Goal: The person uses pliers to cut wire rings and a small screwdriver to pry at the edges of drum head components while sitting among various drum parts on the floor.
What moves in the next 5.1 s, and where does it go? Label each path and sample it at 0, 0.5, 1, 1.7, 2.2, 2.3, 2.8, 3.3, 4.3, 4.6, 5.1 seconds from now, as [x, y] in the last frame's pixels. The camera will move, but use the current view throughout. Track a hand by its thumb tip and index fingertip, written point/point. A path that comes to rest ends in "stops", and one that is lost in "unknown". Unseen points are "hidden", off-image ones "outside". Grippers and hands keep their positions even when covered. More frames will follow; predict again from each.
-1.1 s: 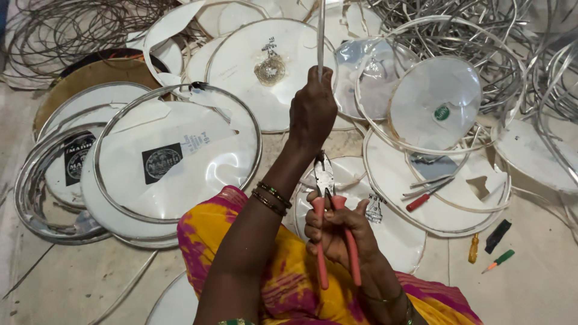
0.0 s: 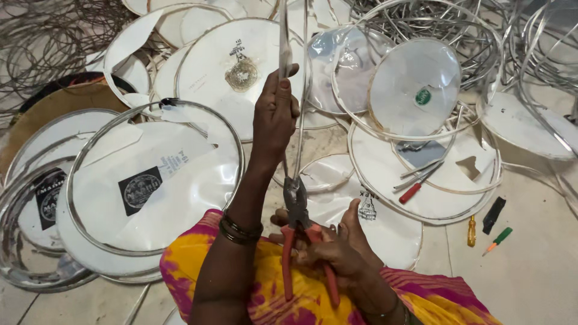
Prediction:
red-handled pliers: [301, 227] [296, 223] [295, 207] [307, 243] [293, 247] [293, 246] [292, 230] [289, 223] [394, 199] [417, 201] [400, 232]
drum head hoop with peeling metal rim: [293, 81] [278, 80] [278, 80] [263, 62] [263, 66] [263, 65] [264, 63] [238, 62] [238, 72] [247, 63] [256, 63]
left hand: [284, 79]/[297, 66] [271, 76]/[284, 62] [283, 87]/[267, 64] [232, 0]/outside [235, 63]/[228, 44] [237, 63]/[231, 44] [242, 42]/[238, 23] [197, 56]/[196, 40] [187, 35]/[199, 32] [244, 15]/[240, 13] [277, 16]/[271, 19]
right hand: [306, 254]/[279, 217] [306, 235]/[282, 215] [306, 216]/[285, 210] [304, 265]/[291, 253] [289, 270]/[270, 248] [289, 267]/[273, 246] [302, 256]/[277, 229] [295, 253]/[282, 228] [400, 210]/[392, 203] [413, 217]/[419, 204] [405, 199]/[408, 181]

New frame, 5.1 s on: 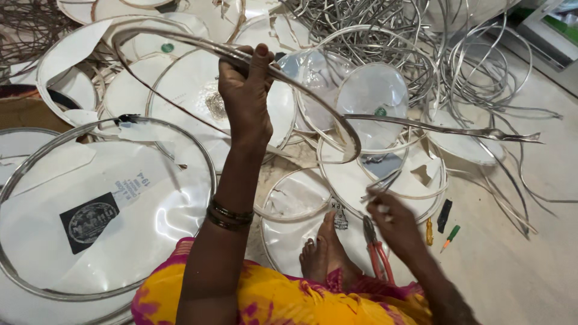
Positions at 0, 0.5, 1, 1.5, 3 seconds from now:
drum head hoop with peeling metal rim: [237, 92] [228, 103] [222, 103] [212, 98] [254, 59]
left hand: [260, 50]/[251, 52] [268, 68]/[193, 22] [260, 76]/[214, 73] [243, 59]/[193, 73] [233, 94]/[218, 70]
right hand: [375, 215]/[375, 198] [404, 112]/[415, 107] [379, 113]/[379, 115] [326, 126]/[311, 135] [261, 237]/[266, 240]

